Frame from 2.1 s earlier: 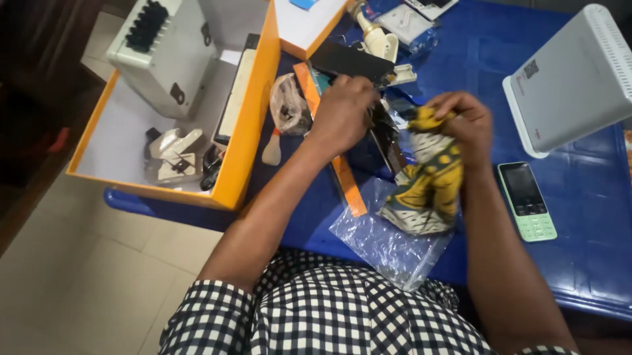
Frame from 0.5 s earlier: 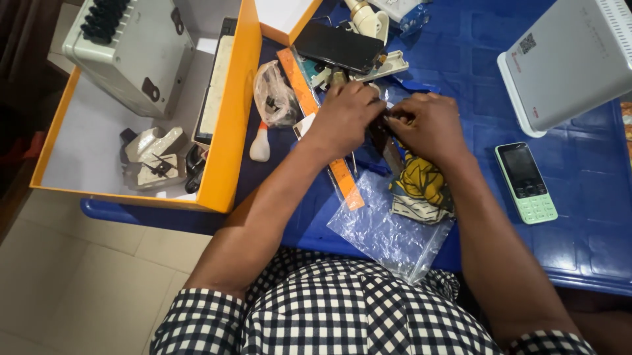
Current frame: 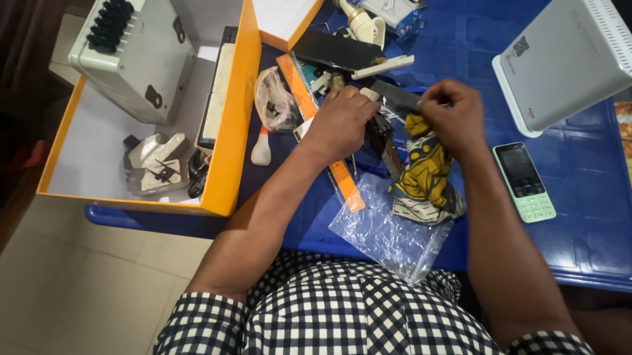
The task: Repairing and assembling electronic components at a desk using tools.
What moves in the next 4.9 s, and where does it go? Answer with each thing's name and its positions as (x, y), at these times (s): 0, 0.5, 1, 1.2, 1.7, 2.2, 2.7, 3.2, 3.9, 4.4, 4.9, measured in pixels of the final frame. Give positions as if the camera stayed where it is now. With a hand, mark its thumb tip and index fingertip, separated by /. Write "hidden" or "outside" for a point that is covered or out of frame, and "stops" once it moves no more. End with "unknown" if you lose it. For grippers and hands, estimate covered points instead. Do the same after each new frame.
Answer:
yellow patterned cloth: (427, 176) (429, 167) (425, 171) (423, 181) (423, 184) (425, 186) (427, 186) (426, 187) (426, 183) (424, 187) (423, 188)
grey nail file: (397, 96) (430, 93) (400, 71) (421, 90) (418, 111) (411, 117) (410, 117) (415, 128) (416, 127) (402, 137) (405, 142)
left hand: (361, 122)/(378, 108) (397, 116)/(389, 79) (384, 106)/(380, 118) (399, 121)/(404, 140) (411, 136)/(417, 154) (406, 128)/(411, 148) (405, 125)/(412, 140) (401, 130)/(411, 148) (413, 145)/(416, 153) (409, 133)/(412, 143) (411, 140)/(403, 156)
right hand: (424, 103)/(425, 104) (491, 81)/(488, 85) (438, 87)/(434, 82) (412, 105)/(415, 103) (426, 98)/(427, 104) (414, 110)/(415, 113) (430, 104)/(422, 95) (432, 115)/(428, 103) (428, 110)/(432, 110) (417, 114)/(417, 105) (423, 111)/(425, 109)

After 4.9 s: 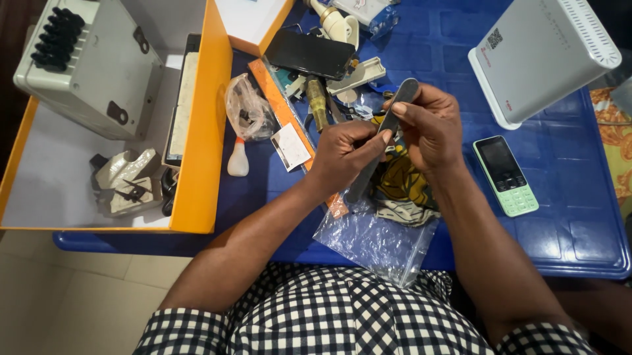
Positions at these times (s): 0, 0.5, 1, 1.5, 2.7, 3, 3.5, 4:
grey nail file: (382, 139) (377, 140) (387, 130) (384, 134) (395, 110) (393, 117) (404, 91) (404, 90)
left hand: (387, 136)/(382, 153) (373, 129)/(384, 142) (380, 130)/(396, 142) (390, 137)/(387, 152) (387, 132)/(391, 141) (388, 137)/(381, 150) (384, 130)/(387, 141) (384, 131)/(388, 143)
right hand: (398, 107)/(400, 104) (403, 116)/(392, 101) (401, 110)/(403, 110) (407, 93)/(406, 97) (403, 96)/(401, 97) (400, 100)/(397, 100) (404, 93)/(397, 94) (404, 92)/(398, 94)

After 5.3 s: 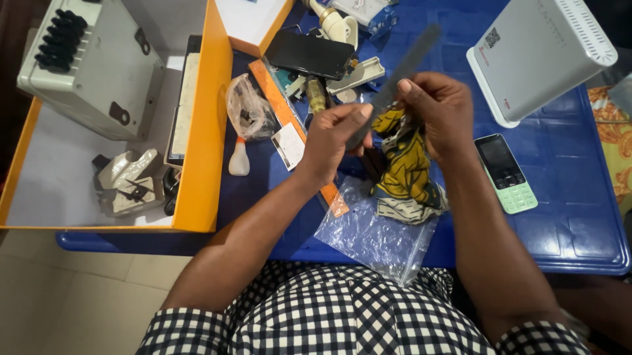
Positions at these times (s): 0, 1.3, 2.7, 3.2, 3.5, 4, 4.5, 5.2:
yellow patterned cloth: (407, 170) (395, 165) (398, 152) (387, 159) (379, 162) (379, 173) (396, 149) (395, 148)
grey nail file: (392, 87) (370, 79) (385, 91) (370, 79) (356, 78) (345, 78) (382, 105) (382, 101)
left hand: (364, 107)/(373, 125) (371, 129)/(375, 92) (377, 120)/(388, 98) (356, 107)/(377, 107) (341, 101)/(361, 85) (317, 95)/(350, 78) (376, 122)/(392, 108) (371, 116)/(390, 107)
right hand: (403, 85)/(401, 90) (372, 119)/(377, 100) (392, 90)/(410, 80) (373, 114)/(378, 98) (361, 132)/(363, 118) (350, 146)/(348, 135) (396, 89)/(406, 81) (400, 87)/(408, 79)

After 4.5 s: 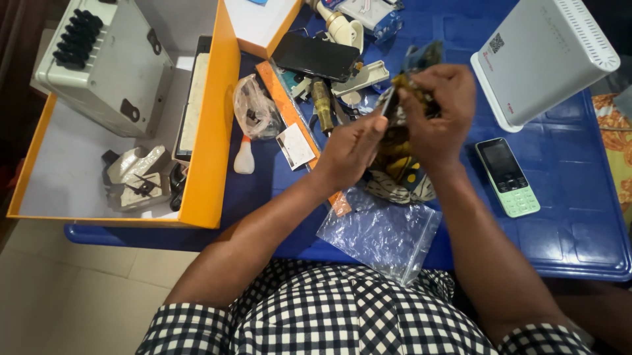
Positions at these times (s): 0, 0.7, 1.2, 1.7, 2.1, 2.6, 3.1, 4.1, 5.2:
yellow patterned cloth: (400, 150) (399, 149) (380, 157) (372, 155) (389, 164) (400, 157) (381, 158) (381, 155) (404, 152)
grey nail file: (387, 106) (387, 102) (350, 76) (351, 74) (377, 87) (391, 102) (365, 76) (367, 75) (391, 97)
left hand: (381, 123)/(397, 109) (376, 117)/(395, 109) (338, 93)/(359, 84) (340, 94)/(363, 92) (367, 111)/(383, 118) (383, 126)/(393, 108) (350, 98)/(370, 105) (349, 98)/(370, 93) (378, 116)/(392, 90)
right hand: (401, 90)/(411, 83) (405, 89)/(413, 81) (353, 149)/(350, 141) (351, 152)/(351, 140) (381, 116)/(386, 104) (407, 95)/(417, 90) (360, 140)/(364, 129) (353, 141)/(361, 129) (415, 90)/(426, 87)

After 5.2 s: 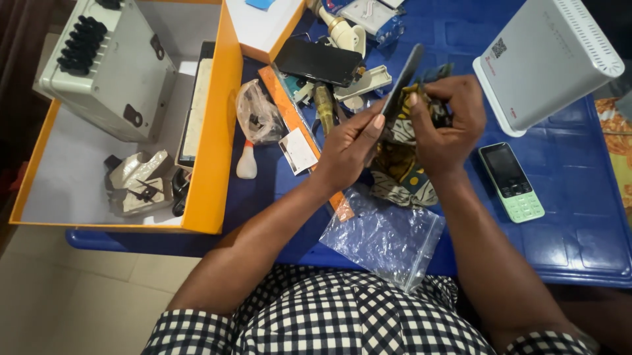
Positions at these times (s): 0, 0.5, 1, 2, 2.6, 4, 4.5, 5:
yellow patterned cloth: (406, 156) (388, 167) (387, 148) (397, 155) (387, 170) (384, 164) (394, 147) (395, 154)
grey nail file: (393, 102) (372, 89) (349, 76) (383, 109) (377, 100) (370, 93) (342, 80) (363, 103)
left hand: (380, 120)/(394, 95) (353, 103)/(376, 94) (351, 99)/(356, 76) (374, 119)/(384, 90) (362, 107)/(380, 88) (357, 105)/(365, 80) (350, 99)/(343, 69) (360, 106)/(375, 93)
right hand: (416, 95)/(427, 92) (364, 138)/(370, 129) (347, 170)/(348, 158) (402, 101)/(414, 104) (367, 129)/(377, 123) (355, 144)/(362, 136) (340, 175)/(342, 165) (398, 106)/(407, 104)

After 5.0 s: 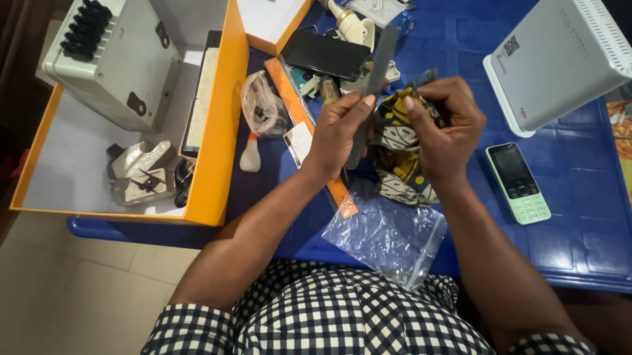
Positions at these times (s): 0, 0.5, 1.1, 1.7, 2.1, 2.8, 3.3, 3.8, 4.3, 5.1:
yellow patterned cloth: (403, 150) (394, 163) (401, 139) (405, 152) (406, 156) (405, 155) (388, 156) (398, 138) (387, 157) (393, 160)
grey nail file: (372, 97) (381, 96) (350, 79) (384, 101) (390, 119) (387, 119) (366, 90) (346, 87) (342, 89) (375, 109)
left hand: (370, 99)/(385, 87) (368, 99)/(390, 101) (342, 80)/(361, 71) (377, 103)/(392, 85) (388, 114)/(402, 101) (385, 113)/(401, 101) (359, 91)/(368, 73) (339, 81)/(349, 61) (334, 78)/(348, 59) (372, 101)/(381, 80)
right hand: (408, 100)/(418, 99) (375, 124)/(383, 115) (347, 170)/(348, 160) (408, 101)/(416, 97) (417, 91)/(429, 93) (418, 90)/(429, 91) (356, 147)/(362, 137) (347, 167)/(351, 157) (360, 155)/(363, 149) (379, 122)/(388, 117)

